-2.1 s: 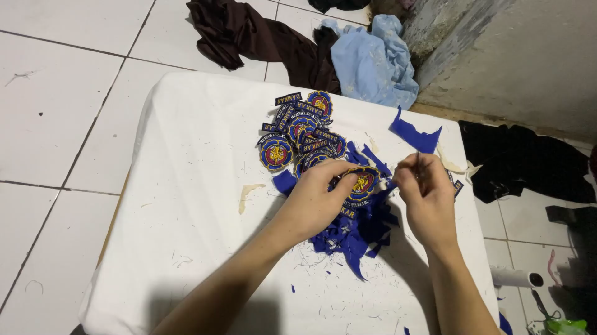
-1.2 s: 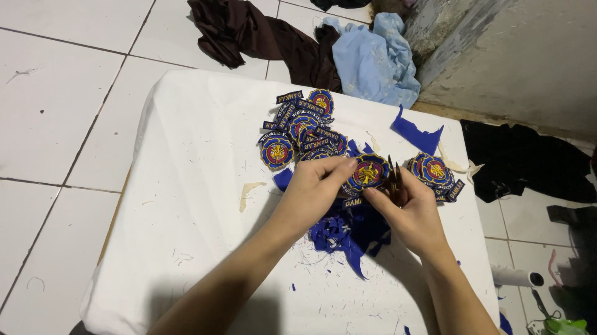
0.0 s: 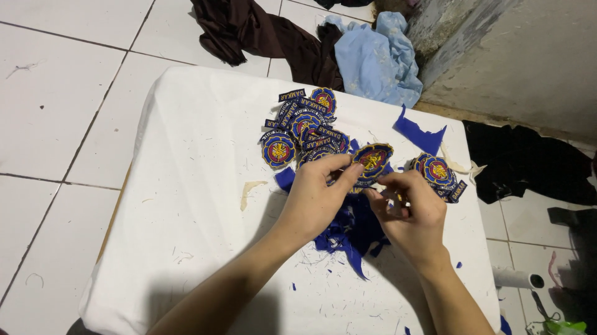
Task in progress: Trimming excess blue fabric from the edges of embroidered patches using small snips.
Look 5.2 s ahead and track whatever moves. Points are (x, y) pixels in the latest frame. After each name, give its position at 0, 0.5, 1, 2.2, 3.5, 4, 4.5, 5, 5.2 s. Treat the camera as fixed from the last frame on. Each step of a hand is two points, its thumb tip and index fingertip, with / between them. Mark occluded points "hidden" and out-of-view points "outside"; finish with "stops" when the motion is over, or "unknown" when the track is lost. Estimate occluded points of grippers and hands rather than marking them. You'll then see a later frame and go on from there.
embroidered DAMKAR patch: (369, 167) (357, 155) (371, 166) (375, 166) (377, 175) (365, 165) (371, 161) (372, 162) (360, 154)
small thread snips: (396, 200) (398, 212) (391, 200) (392, 207) (413, 190) (391, 176) (392, 171) (392, 179) (386, 185)
left hand: (359, 167)/(360, 165) (342, 157)/(344, 153) (361, 168)/(368, 158) (360, 168)/(364, 157) (360, 176)/(367, 166) (352, 161)/(351, 152) (367, 178)/(365, 150) (359, 174)/(363, 160) (348, 161)/(352, 145)
right hand: (371, 187)/(379, 180) (382, 200)/(375, 207) (374, 180)/(376, 174) (379, 189)/(378, 194) (385, 191)/(386, 192) (380, 184)/(390, 168) (386, 183)/(398, 169) (387, 185)/(389, 175) (379, 197)/(388, 179)

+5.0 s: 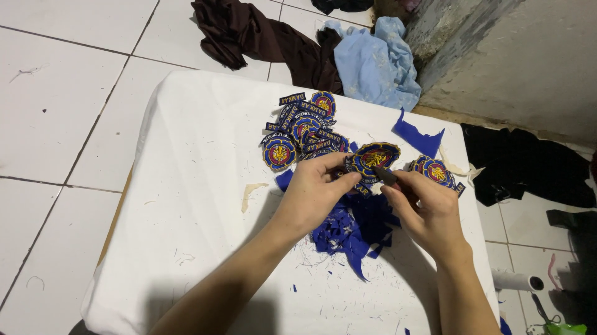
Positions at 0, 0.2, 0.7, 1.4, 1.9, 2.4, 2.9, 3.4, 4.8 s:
embroidered DAMKAR patch: (371, 165) (359, 156) (364, 159) (368, 162) (400, 177) (374, 177) (369, 160) stops
small thread snips: (392, 181) (385, 187) (378, 188) (385, 194) (443, 175) (418, 181) (381, 190) stops
left hand: (359, 176)/(363, 162) (348, 163)/(351, 148) (349, 167)/(353, 156) (348, 165)/(358, 155) (373, 216)/(374, 196) (357, 166)/(360, 167) (349, 157)/(351, 165) (349, 158)/(350, 167) (350, 158)/(352, 161)
right hand: (387, 187)/(389, 177) (379, 199)/(387, 182) (376, 198)/(382, 187) (386, 204)/(380, 202) (410, 167)/(411, 172) (400, 184)/(420, 165) (371, 199)/(386, 191) stops

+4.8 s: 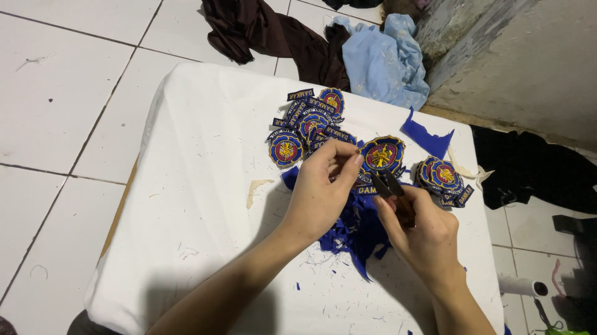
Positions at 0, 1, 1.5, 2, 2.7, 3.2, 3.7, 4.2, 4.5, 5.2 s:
small thread snips: (392, 192) (390, 185) (390, 188) (389, 189) (391, 189) (391, 188) (385, 190) (385, 189) (387, 183) (383, 182)
left hand: (359, 157)/(361, 160) (360, 157)/(362, 160) (362, 158)/(362, 158) (364, 160)/(364, 160) (363, 159)/(363, 160) (364, 161)/(363, 161) (362, 159)/(362, 160) (362, 161)/(361, 161) (365, 169)/(367, 156) (363, 160)/(370, 171)
right hand: (380, 203)/(398, 191) (381, 201)/(398, 188) (381, 202)/(397, 190) (380, 203)/(397, 195) (382, 203)/(398, 191) (384, 202)/(396, 191) (381, 205)/(389, 193) (381, 202)/(388, 194) (382, 192)/(391, 191) (379, 190)/(387, 188)

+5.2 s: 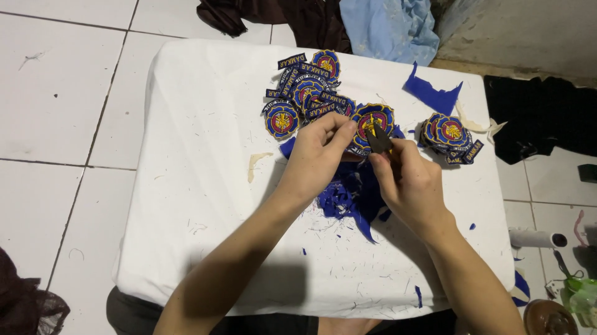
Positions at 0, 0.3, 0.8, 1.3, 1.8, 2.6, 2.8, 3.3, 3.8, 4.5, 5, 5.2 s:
embroidered DAMKAR patch: (372, 129) (371, 129) (371, 132) (375, 139) (373, 135) (376, 132) (377, 131) (381, 131) (380, 131) (375, 150) (354, 133) (355, 138)
small thread snips: (381, 143) (381, 143) (384, 139) (382, 142) (384, 142) (384, 139) (383, 139) (384, 142) (381, 143) (417, 143) (386, 142) (386, 141)
left hand: (356, 122)/(364, 133) (355, 126)/(363, 132) (357, 133)/(365, 121) (361, 129)/(368, 135) (354, 126)/(362, 130) (357, 123)/(365, 132) (359, 124)/(364, 132) (368, 130)/(373, 136) (361, 130)/(369, 131) (365, 143)/(365, 138) (354, 114)/(368, 111) (357, 123)/(371, 119)
right hand: (376, 153)/(386, 150) (380, 152)/(386, 151) (378, 147)/(393, 145) (374, 152)/(385, 150) (375, 154)/(388, 150) (374, 154)/(387, 151) (374, 153)/(387, 150) (380, 153)/(388, 149) (377, 156)/(387, 151) (397, 144)/(393, 145) (375, 153)/(391, 143) (373, 153)/(390, 147)

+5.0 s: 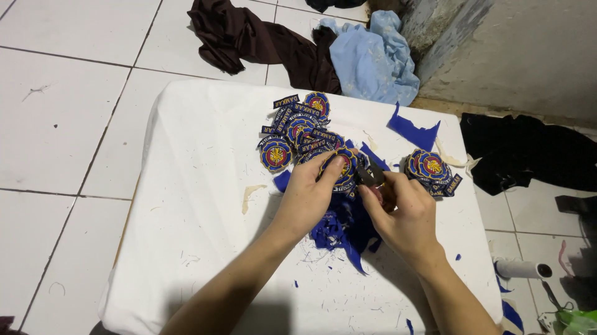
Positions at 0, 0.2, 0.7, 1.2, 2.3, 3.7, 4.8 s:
embroidered DAMKAR patch: (344, 170) (345, 175) (348, 175) (345, 181) (354, 167) (352, 159) (349, 157)
small thread snips: (374, 178) (374, 176) (376, 176) (368, 179) (386, 194) (365, 176) (359, 180)
left hand: (344, 153)/(356, 151) (346, 161)/(359, 157) (342, 161)/(356, 161) (347, 162)/(349, 175) (343, 164)/(351, 162) (343, 160)/(349, 152) (331, 159)/(339, 160)
right hand: (364, 187)/(379, 179) (362, 188)/(378, 182) (374, 184)/(377, 186) (362, 191)/(372, 191) (363, 181)/(374, 173) (363, 184)/(378, 171) (360, 187)/(370, 176)

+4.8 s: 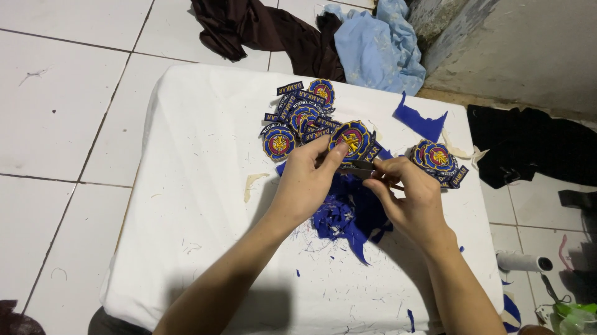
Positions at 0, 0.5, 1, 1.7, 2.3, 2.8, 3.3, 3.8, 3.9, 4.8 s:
embroidered DAMKAR patch: (354, 146) (361, 156) (362, 167) (356, 163) (351, 172) (355, 172) stops
small thread snips: (364, 169) (405, 173) (402, 169) (399, 163) (382, 183) (382, 183) (391, 173) (381, 176) stops
left hand: (336, 148)/(344, 149) (344, 149)/(348, 163) (366, 170)/(359, 159) (359, 162)/(360, 153) (361, 156)/(369, 150) (359, 156)/(368, 151) (368, 157)/(376, 155) (359, 155)/(365, 155) (362, 155)/(371, 154) (366, 158)/(368, 155)
right hand: (365, 177)/(376, 166) (387, 171)/(394, 151) (380, 175)/(380, 168) (386, 168)/(383, 162) (369, 193)/(374, 195) (368, 193)/(375, 198) (384, 179)/(380, 188) (373, 188)/(371, 185) (370, 189)/(369, 186) (377, 185)/(370, 185)

